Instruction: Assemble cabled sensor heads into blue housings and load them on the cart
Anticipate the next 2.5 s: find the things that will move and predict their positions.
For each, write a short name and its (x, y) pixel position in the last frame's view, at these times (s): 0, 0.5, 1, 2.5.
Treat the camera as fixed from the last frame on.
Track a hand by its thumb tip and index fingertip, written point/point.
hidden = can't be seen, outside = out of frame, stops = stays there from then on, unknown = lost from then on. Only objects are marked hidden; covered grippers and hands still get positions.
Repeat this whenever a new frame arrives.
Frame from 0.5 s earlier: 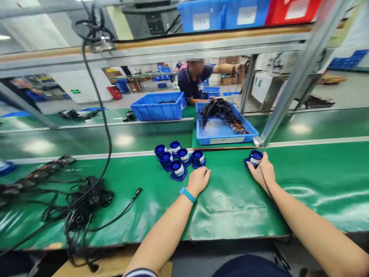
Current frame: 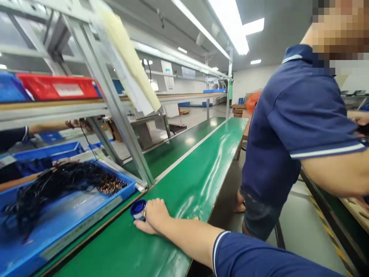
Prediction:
blue sensor housing with black cable: (139, 210) (140, 207) (145, 207) (130, 228)
right hand: (131, 225)/(146, 206) (135, 222)/(148, 208) (138, 219)/(152, 207) (163, 228)/(160, 236)

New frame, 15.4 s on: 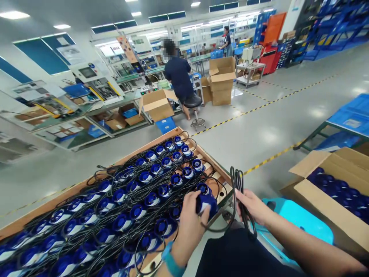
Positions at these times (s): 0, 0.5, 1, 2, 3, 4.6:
blue sensor housing with black cable: (206, 205) (217, 178) (218, 174) (200, 227) (217, 184) (222, 185)
left hand: (206, 205)/(201, 193) (214, 185)/(213, 180) (216, 186)/(216, 181) (197, 233)/(194, 219) (221, 190)/(219, 181) (227, 195)/(223, 184)
right hand: (234, 188)/(234, 201) (230, 161)/(225, 165) (227, 144)/(223, 152) unknown

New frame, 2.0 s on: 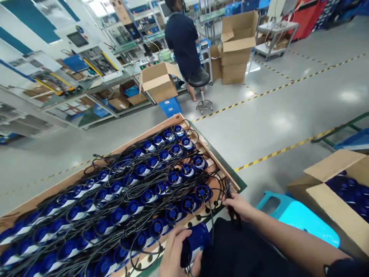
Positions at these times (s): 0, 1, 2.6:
blue sensor housing with black cable: (196, 242) (220, 186) (225, 190)
left hand: (193, 247)/(190, 232) (223, 190)/(223, 180) (230, 200)/(227, 187)

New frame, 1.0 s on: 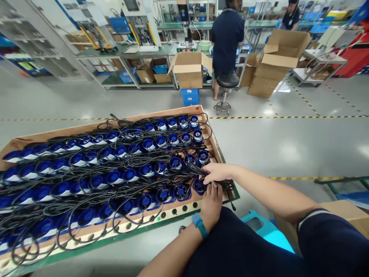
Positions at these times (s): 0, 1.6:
left hand: (216, 194)/(219, 184) (220, 205)/(222, 192)
right hand: (205, 184)/(201, 180) (195, 176)/(195, 177)

